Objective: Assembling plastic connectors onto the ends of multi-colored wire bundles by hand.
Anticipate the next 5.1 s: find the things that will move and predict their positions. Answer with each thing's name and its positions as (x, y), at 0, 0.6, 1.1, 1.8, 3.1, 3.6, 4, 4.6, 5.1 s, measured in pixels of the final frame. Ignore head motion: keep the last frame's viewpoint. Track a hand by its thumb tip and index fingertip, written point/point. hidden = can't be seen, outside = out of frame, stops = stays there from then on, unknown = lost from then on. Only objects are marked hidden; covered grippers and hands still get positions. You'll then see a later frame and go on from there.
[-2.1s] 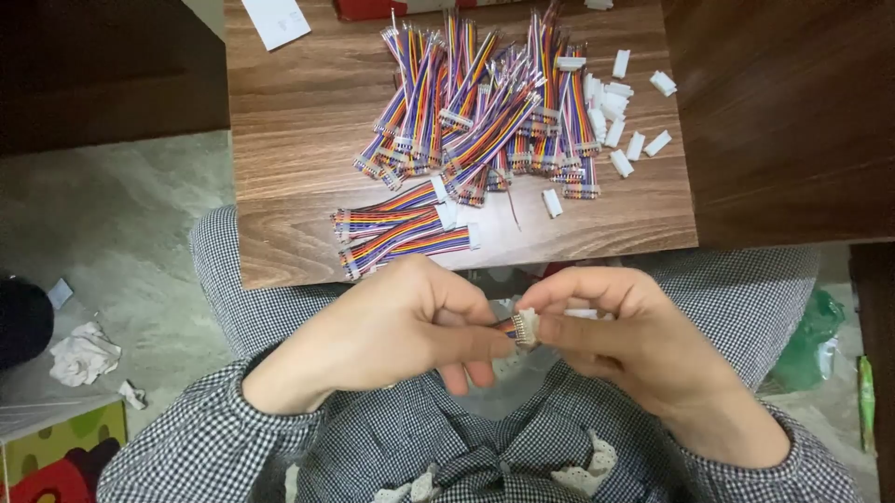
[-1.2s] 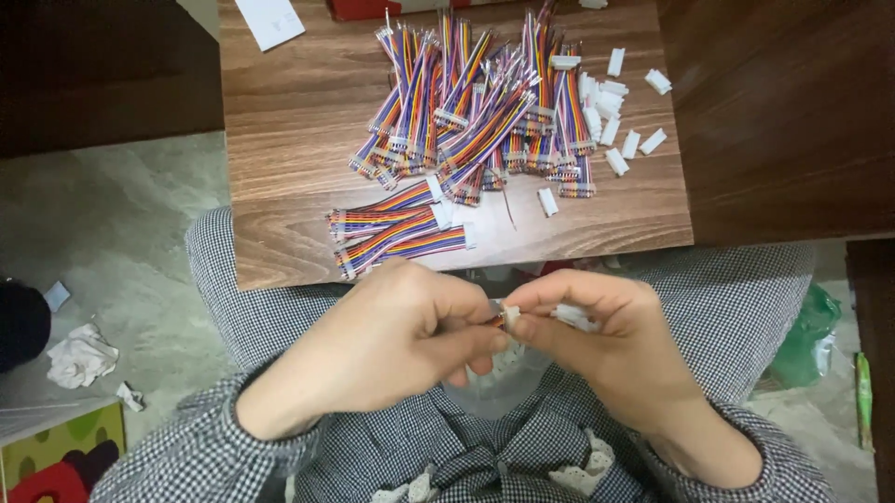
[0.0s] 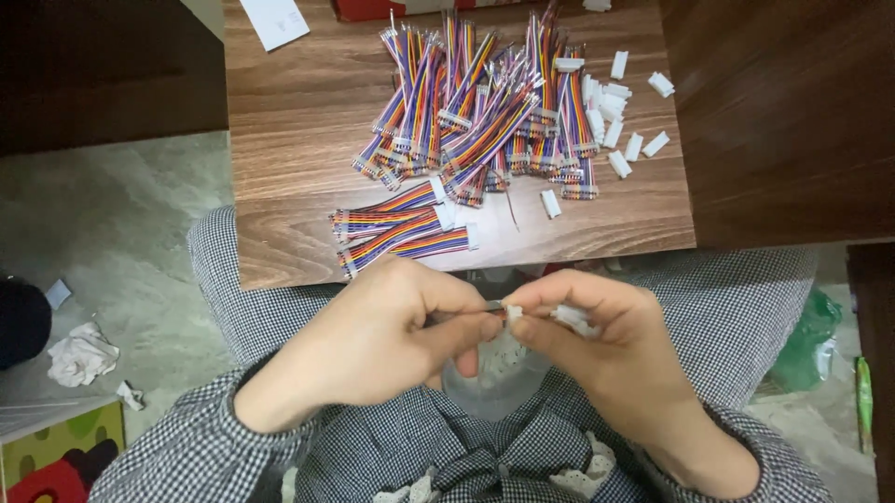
multi-colored ribbon cable: (487, 309) (489, 316) (488, 298) (396, 245) hidden hidden hidden hidden hidden
white plastic connector: (513, 313) (509, 318) (510, 293) (421, 235) hidden hidden hidden hidden hidden
multi-colored ribbon cable: hidden hidden hidden hidden hidden hidden (493, 171) (539, 197) (540, 214)
left hand: (484, 329)/(470, 376) (478, 330)/(464, 362) (477, 305)/(467, 329) (422, 258)/(398, 218) outside (451, 103)/(458, 40) (457, 140)/(451, 63) (500, 214)/(499, 188) (537, 254)/(532, 247)
right hand: (519, 332)/(506, 313) (514, 334)/(500, 311) (519, 308)/(508, 287) (555, 261)/(524, 244) (583, 271)/(551, 260) (593, 262)/(559, 248) (526, 252)/(492, 251) (575, 250)/(549, 271) (562, 258)/(520, 304)

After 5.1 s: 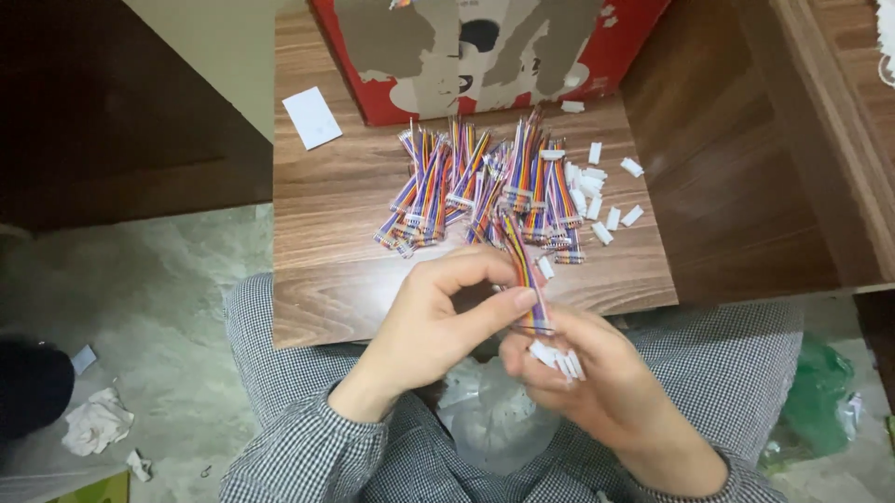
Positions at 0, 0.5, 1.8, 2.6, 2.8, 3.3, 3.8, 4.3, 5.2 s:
multi-colored ribbon cable: (523, 272) (525, 283) (487, 400) (496, 371) (505, 373) (501, 382) (504, 376) (490, 386) (490, 383)
white plastic connector: hidden hidden hidden (538, 317) (535, 340) (533, 368) stops
left hand: (521, 304)/(517, 299) (531, 321)/(558, 338) (515, 358)/(531, 381) (506, 378)/(520, 384) (511, 382)/(526, 392) (511, 397)/(528, 395) (513, 387)/(510, 410) (513, 380)/(508, 405) (509, 380)/(506, 401)
right hand: (545, 308)/(511, 347) (541, 325)/(530, 365) (521, 348)/(501, 328) (560, 316)/(526, 298) (547, 325)/(518, 336) (543, 378)/(522, 355) (557, 373)/(538, 368) (549, 378)/(531, 360) (545, 379)/(536, 359)

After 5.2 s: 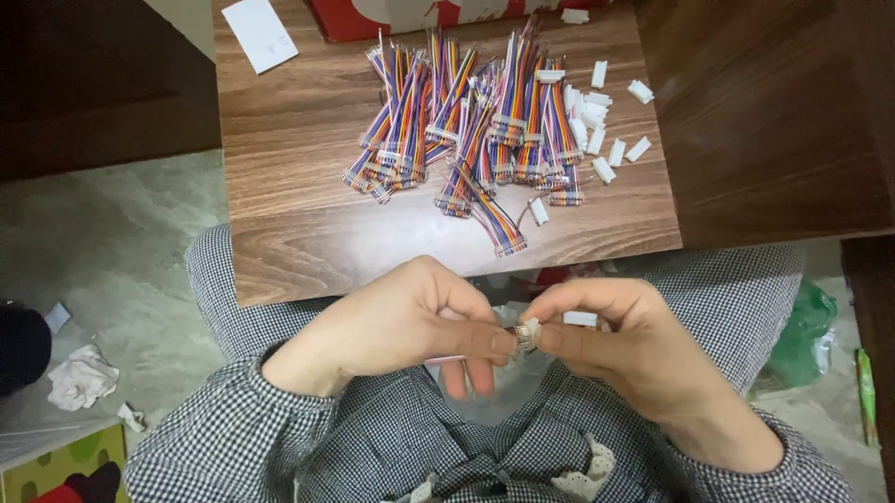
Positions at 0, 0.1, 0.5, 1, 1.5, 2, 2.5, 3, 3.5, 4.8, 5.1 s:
multi-colored ribbon cable: (482, 348) (493, 340) (503, 330) (503, 317) (501, 314) (492, 313) (482, 326) (494, 329) (486, 311) (455, 304) (396, 254)
white plastic connector: (531, 333) (532, 332) (535, 325) (530, 310) (523, 305) (516, 306) (517, 309) (514, 317) (511, 308) (499, 299) (426, 249)
left hand: (504, 347)/(501, 369) (509, 346)/(499, 370) (509, 337)/(503, 358) (513, 330)/(490, 359) (508, 334)/(496, 360) (486, 332)/(476, 365) (484, 310)/(484, 341) (479, 331)/(477, 348) (479, 326)/(476, 359) (476, 313)/(460, 346) (412, 261)/(411, 259)
right hand: (543, 340)/(533, 320) (544, 334)/(530, 321) (546, 330)/(532, 316) (536, 319)/(527, 313) (530, 317)/(519, 302) (523, 324)/(512, 303) (529, 320)/(516, 304) (524, 329)/(513, 310) (513, 323)/(504, 307) (508, 312)/(496, 296) (533, 272)/(507, 260)

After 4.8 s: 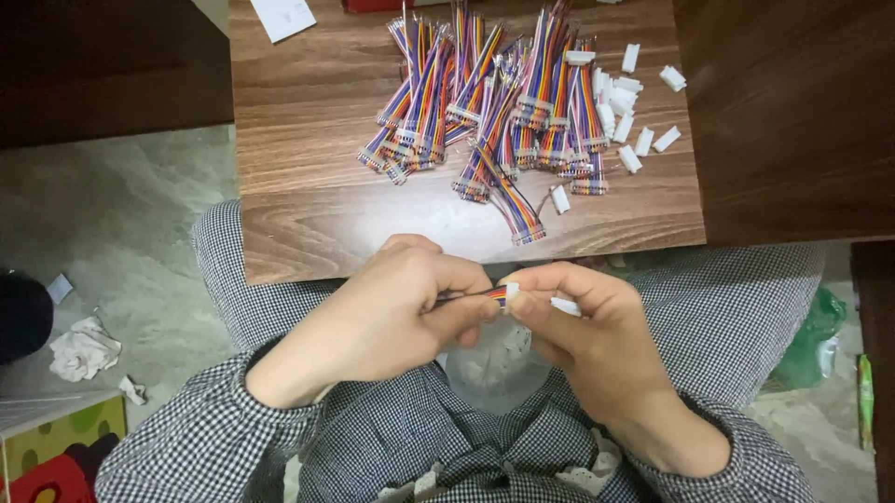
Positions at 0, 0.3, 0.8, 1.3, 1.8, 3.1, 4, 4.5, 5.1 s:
multi-colored ribbon cable: (468, 296) (411, 243) (386, 231) stops
white plastic connector: (512, 293) (441, 239) (439, 220) stops
multi-colored ribbon cable: hidden hidden (417, 78) (481, 162) (538, 193) (504, 340) (496, 347) (486, 363) (456, 358)
white plastic connector: hidden hidden hidden hidden hidden hidden (539, 283) (515, 316) (535, 325)
white plastic connector: hidden hidden hidden hidden hidden hidden (592, 340) (585, 330) (577, 317)
left hand: (489, 306)/(471, 338) (426, 250)/(424, 248) (405, 113)/(391, 126) (452, 203)/(445, 180) (388, 118)/(385, 116) (551, 306)/(555, 334) (525, 343)/(538, 349) (522, 355)/(529, 371) (509, 345)/(499, 375)
right hand: (520, 307)/(509, 290) (547, 267)/(520, 254) (525, 258)/(491, 254) (496, 214)/(493, 259) (558, 242)/(538, 252) (556, 266)/(519, 268) (564, 274)/(528, 263) (537, 318)/(504, 306) (552, 329)/(524, 304)

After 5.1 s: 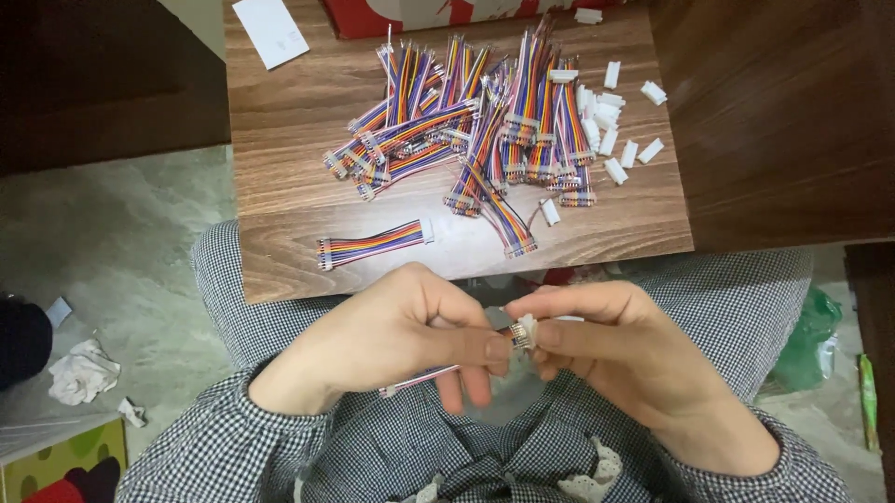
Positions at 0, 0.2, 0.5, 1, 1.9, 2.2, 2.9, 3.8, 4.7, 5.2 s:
multi-colored ribbon cable: (450, 365) (448, 362) (449, 363) (495, 332) (505, 308) (496, 308) (494, 310) (498, 293) (495, 282) (493, 279)
white plastic connector: (527, 330) (526, 324) (526, 325) (525, 327) (526, 301) (516, 307) (519, 312) (515, 294) (520, 283) (512, 278)
white plastic connector: (568, 320) (568, 313) (566, 314) (574, 316) (579, 305) (568, 311) (569, 313) (566, 304) (570, 296) (560, 292)
left hand: (501, 350)/(492, 380) (500, 349)/(494, 378) (500, 351)/(491, 376) (502, 348)/(489, 372) (500, 329)/(506, 350) (493, 322)/(485, 359) (493, 325)/(480, 361) (491, 306)/(474, 326) (492, 297)/(490, 290) (493, 301)/(491, 285)
right hand: (544, 333)/(516, 309) (544, 329)/(517, 304) (545, 327)/(517, 305) (537, 327)/(517, 310) (530, 314)/(520, 295) (519, 321)/(508, 300) (525, 323)/(512, 304) (526, 307)/(513, 290) (529, 297)/(521, 275) (524, 289)/(509, 273)

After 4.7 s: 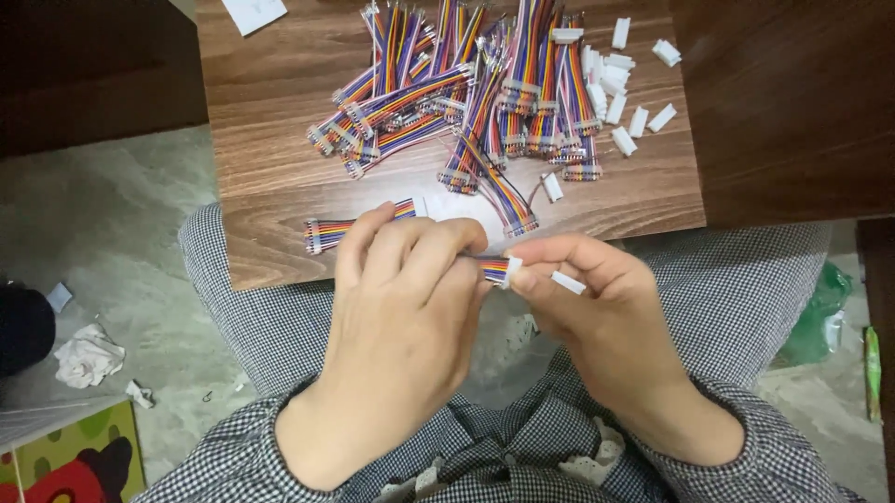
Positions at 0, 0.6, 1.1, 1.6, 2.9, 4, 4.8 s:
multi-colored ribbon cable: (487, 268) (486, 265) (348, 217) stops
white plastic connector: (513, 270) (504, 264) (410, 206) stops
multi-colored ribbon cable: (408, 96) (408, 96) (379, 78) (463, 117) (449, 256) (476, 362) (477, 316)
white plastic connector: (568, 282) (557, 278) (565, 275) hidden hidden hidden (512, 254)
left hand: (483, 285)/(480, 278) (484, 289)/(482, 272) (362, 108)/(351, 85) (433, 178)/(438, 193) (432, 214)/(475, 216) (519, 331)/(538, 341) (491, 330)/(507, 344)
right hand: (524, 283)/(515, 260) (519, 275)/(503, 258) (507, 259)/(476, 241) (472, 234)/(426, 216) (492, 324)/(471, 320) (513, 288)/(481, 276) (547, 276)/(516, 242)

